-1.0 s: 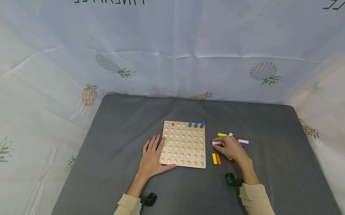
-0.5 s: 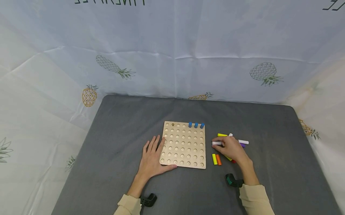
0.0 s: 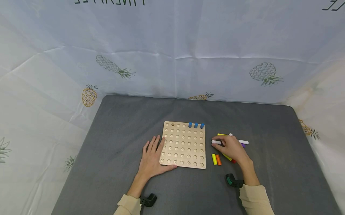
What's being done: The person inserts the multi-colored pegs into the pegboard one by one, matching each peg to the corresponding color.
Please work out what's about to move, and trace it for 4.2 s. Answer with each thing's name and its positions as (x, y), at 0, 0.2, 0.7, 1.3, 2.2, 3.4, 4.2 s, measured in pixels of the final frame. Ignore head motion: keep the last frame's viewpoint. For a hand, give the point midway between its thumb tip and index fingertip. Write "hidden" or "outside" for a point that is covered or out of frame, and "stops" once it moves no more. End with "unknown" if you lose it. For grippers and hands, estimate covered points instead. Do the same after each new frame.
white peg: (217, 142) (216, 142) (212, 139) (208, 133) (199, 130) (191, 129) (191, 129)
right hand: (213, 145) (213, 144) (212, 143) (208, 136) (198, 133) (190, 130) (189, 131)

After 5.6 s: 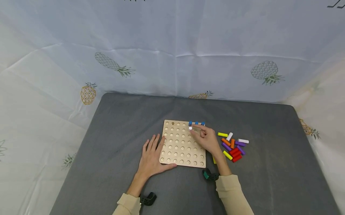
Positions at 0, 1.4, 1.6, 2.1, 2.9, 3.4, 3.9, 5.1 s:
white peg: (230, 136) (230, 136) (230, 136) (229, 137) (229, 137) (230, 135) (229, 135) (224, 130)
right hand: (191, 130) (227, 128) (228, 129) (231, 132) (232, 134) (231, 135) (230, 135) (224, 130)

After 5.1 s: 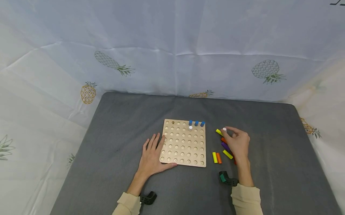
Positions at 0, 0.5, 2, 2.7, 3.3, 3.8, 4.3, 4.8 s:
white peg: (225, 129) (216, 127) (198, 127) stops
right hand: (224, 130) (216, 128) (197, 128) (195, 128) (195, 129) (195, 129) (198, 129) (208, 131)

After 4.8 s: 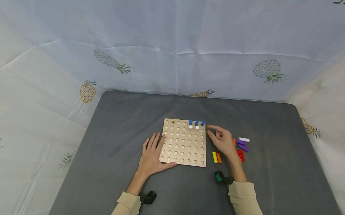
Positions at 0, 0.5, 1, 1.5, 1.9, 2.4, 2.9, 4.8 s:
white peg: (244, 139) (244, 139) (244, 139) (244, 139) (244, 139) (245, 139) (243, 138) (237, 133)
right hand: (208, 131) (215, 132) (223, 134) (234, 138) (240, 139) (243, 139) (242, 138) (238, 135)

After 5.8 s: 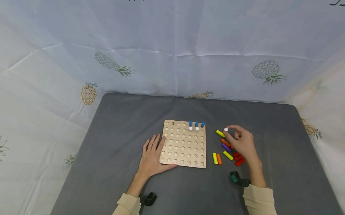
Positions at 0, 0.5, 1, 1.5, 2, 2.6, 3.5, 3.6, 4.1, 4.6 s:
white peg: (226, 130) (220, 128) (212, 128) (207, 128) (204, 128) stops
right hand: (226, 133) (220, 131) (211, 131) (206, 130) (203, 131) (202, 131) (202, 131) (202, 131) (206, 132) (212, 133)

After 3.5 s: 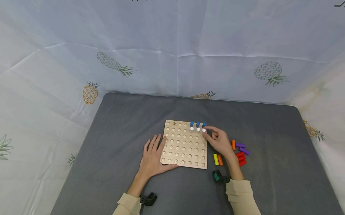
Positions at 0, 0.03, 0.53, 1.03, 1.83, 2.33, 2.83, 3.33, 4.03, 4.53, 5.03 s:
right hand: (203, 132) (203, 132) (207, 133) (213, 134) (218, 134) stops

